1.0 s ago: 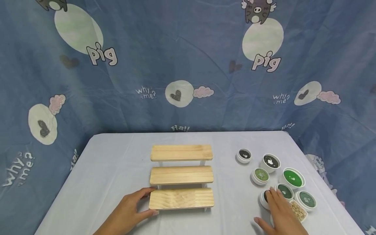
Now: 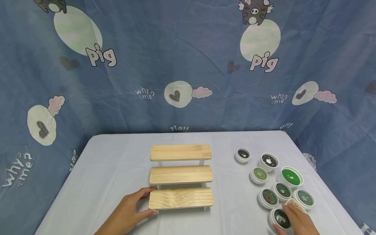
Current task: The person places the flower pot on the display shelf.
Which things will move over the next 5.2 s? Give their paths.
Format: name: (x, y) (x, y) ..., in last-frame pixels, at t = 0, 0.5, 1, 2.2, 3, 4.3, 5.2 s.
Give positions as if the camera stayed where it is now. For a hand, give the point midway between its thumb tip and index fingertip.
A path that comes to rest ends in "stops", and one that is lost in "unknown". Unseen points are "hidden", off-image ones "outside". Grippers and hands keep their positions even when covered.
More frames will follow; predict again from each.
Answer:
round white pot with dark green top and white patch: (280, 219) (280, 219) (280, 219) hidden (265, 207) (244, 183) (238, 173)

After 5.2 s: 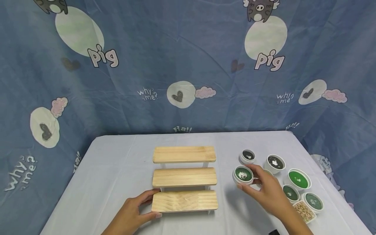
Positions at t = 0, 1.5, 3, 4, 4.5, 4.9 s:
round white pot with dark green top and white patch: (243, 176) (228, 164) (210, 156) (202, 151) (196, 150) (193, 150)
right hand: (234, 175) (220, 163) (203, 157) (196, 150) (189, 150) (186, 150)

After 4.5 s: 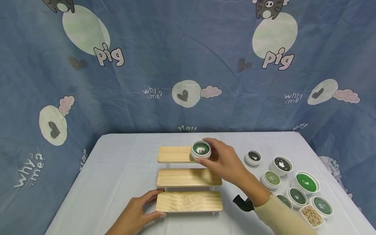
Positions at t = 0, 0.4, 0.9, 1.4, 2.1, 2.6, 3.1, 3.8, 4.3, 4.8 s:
round white pot with dark green top and white patch: (201, 151) (198, 151) (191, 150) (183, 148) (172, 148) stops
right hand: (194, 150) (191, 150) (183, 150) (177, 148) (166, 147) (165, 148) (166, 148) (173, 151) (181, 153) (192, 156)

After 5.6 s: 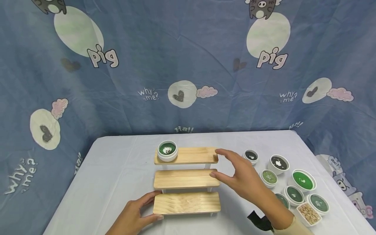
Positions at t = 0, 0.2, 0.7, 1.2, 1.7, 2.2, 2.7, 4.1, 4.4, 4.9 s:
right hand: (208, 161) (215, 161) (226, 161) (233, 165) (240, 171) (248, 177) (254, 177) (261, 174) stops

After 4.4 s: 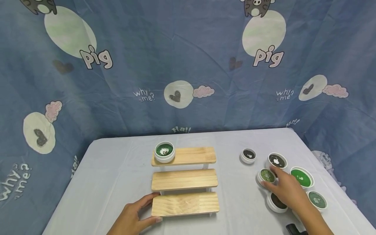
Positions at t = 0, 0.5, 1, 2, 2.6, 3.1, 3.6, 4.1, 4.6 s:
round white pot with olive green top: (266, 178) (266, 178) (266, 177) (265, 176) (258, 173) (253, 174) (247, 176) (240, 177) (239, 175)
right hand: (259, 174) (259, 174) (259, 175) (256, 174) (250, 172) (244, 171) (238, 174) (231, 175) (230, 174)

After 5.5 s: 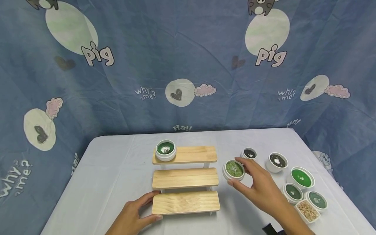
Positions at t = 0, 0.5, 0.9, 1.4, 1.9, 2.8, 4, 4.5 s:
round white pot with olive green top: (234, 170) (229, 166) (225, 161) (221, 159) (217, 157) (206, 153) (191, 149) (190, 149)
right hand: (225, 170) (221, 164) (217, 160) (214, 158) (210, 156) (198, 153) (185, 148) (184, 147)

